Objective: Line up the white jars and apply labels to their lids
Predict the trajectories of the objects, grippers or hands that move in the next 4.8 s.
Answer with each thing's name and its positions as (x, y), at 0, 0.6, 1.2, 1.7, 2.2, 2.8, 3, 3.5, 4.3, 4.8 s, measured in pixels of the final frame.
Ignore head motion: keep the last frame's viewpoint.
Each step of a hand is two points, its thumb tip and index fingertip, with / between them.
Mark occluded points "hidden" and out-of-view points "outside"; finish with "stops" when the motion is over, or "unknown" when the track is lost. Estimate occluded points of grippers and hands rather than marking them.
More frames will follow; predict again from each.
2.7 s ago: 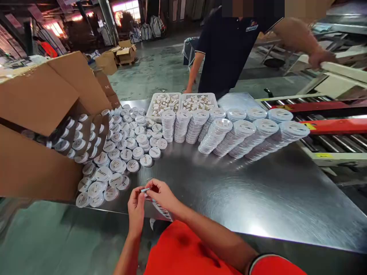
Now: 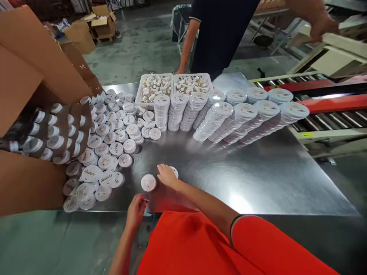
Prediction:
white round jar: (149, 183) (147, 187) (146, 190) (142, 190) stops
white round jar: (173, 173) (164, 184) (161, 184) (157, 187) stops
white round jar: hidden hidden hidden hidden (149, 132) (175, 184) stops
white round jar: hidden hidden hidden hidden hidden hidden hidden hidden (174, 159) (189, 182)
strip of barcode labels: (147, 208) (153, 205) (151, 211) (150, 211) (154, 210) (158, 210) (156, 209) (157, 207) (151, 211) (151, 209)
right hand: (158, 176)/(156, 169) (162, 183)/(162, 182) (161, 194)/(162, 176) (161, 196)/(151, 179) (155, 143)/(151, 133) (169, 193)/(168, 180) (166, 195)/(166, 182) (165, 167)/(165, 158) (171, 166)/(171, 157) (186, 191)/(185, 177)

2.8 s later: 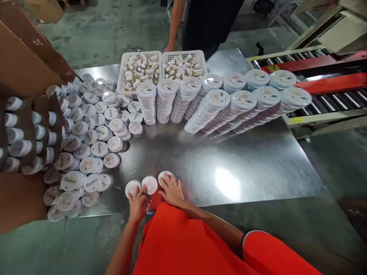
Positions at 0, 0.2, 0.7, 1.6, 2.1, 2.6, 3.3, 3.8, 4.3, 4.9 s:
white round jar: hidden hidden hidden (164, 154) (180, 177) stops
white round jar: hidden hidden hidden hidden hidden hidden (136, 158) (199, 165) (196, 176) (199, 178)
strip of barcode labels: (149, 208) (147, 208) (148, 206) (141, 213) (142, 208) (135, 214) (123, 223) (133, 221) (168, 221) (204, 204)
left hand: (145, 201)/(147, 203) (144, 201)/(146, 203) (143, 201)/(148, 201) (138, 209)/(139, 215) (139, 202)/(138, 206) unknown
right hand: (160, 190)/(159, 176) (157, 192)/(157, 179) (155, 164)/(154, 153) (162, 161)/(161, 151) (177, 185)/(176, 172) (179, 166)/(179, 157) (140, 167)/(135, 160) (195, 172)/(197, 159) (195, 186)/(193, 169) (203, 202)/(204, 201)

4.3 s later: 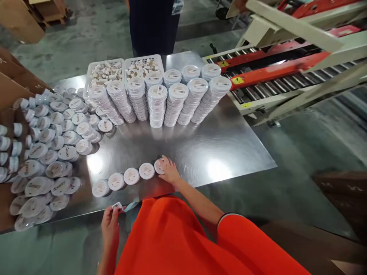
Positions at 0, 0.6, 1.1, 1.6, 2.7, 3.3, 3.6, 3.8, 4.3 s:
strip of barcode labels: (125, 207) (153, 186) (159, 185) (172, 190) (171, 189) (156, 184) (153, 188) (150, 189) (151, 190)
left hand: (117, 207)/(118, 209) (151, 183)/(150, 187) (156, 180)/(155, 188) (168, 184)/(170, 186) (167, 182)/(169, 186) (155, 182)/(154, 181) (151, 185)/(153, 188) (148, 186)/(149, 189) (145, 183)/(146, 190)
right hand: (161, 175)/(159, 161) (151, 184)/(154, 184) (157, 180)/(158, 181) (169, 165)/(170, 168) (168, 164)/(167, 163) (154, 182)/(154, 179) (150, 184)/(154, 185) (146, 185)/(151, 185) (146, 183)/(150, 184)

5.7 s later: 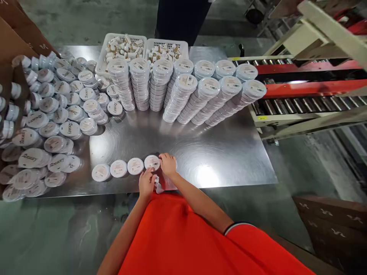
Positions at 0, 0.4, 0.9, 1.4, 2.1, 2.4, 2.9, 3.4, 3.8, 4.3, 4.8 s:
strip of barcode labels: (158, 184) (143, 186) (136, 187) (137, 187) (137, 188) (129, 183) (113, 187) (115, 191) (118, 190) (118, 190) (117, 187)
left hand: (154, 175)/(157, 178) (139, 177)/(140, 179) (133, 181)/(132, 188) (137, 182)/(139, 182) (136, 181)/(138, 186) (122, 174)/(125, 180) (112, 184)/(114, 186) (113, 183)/(110, 191) (118, 183)/(119, 187) stops
right hand: (161, 158)/(159, 158) (142, 180)/(142, 176) (136, 179)/(137, 180) (142, 165)/(141, 167) (143, 163)/(144, 161) (129, 172)/(128, 172) (113, 185)/(115, 183) (124, 171)/(123, 173) (124, 168)/(124, 171) (123, 167)/(124, 169) (127, 165)/(126, 165)

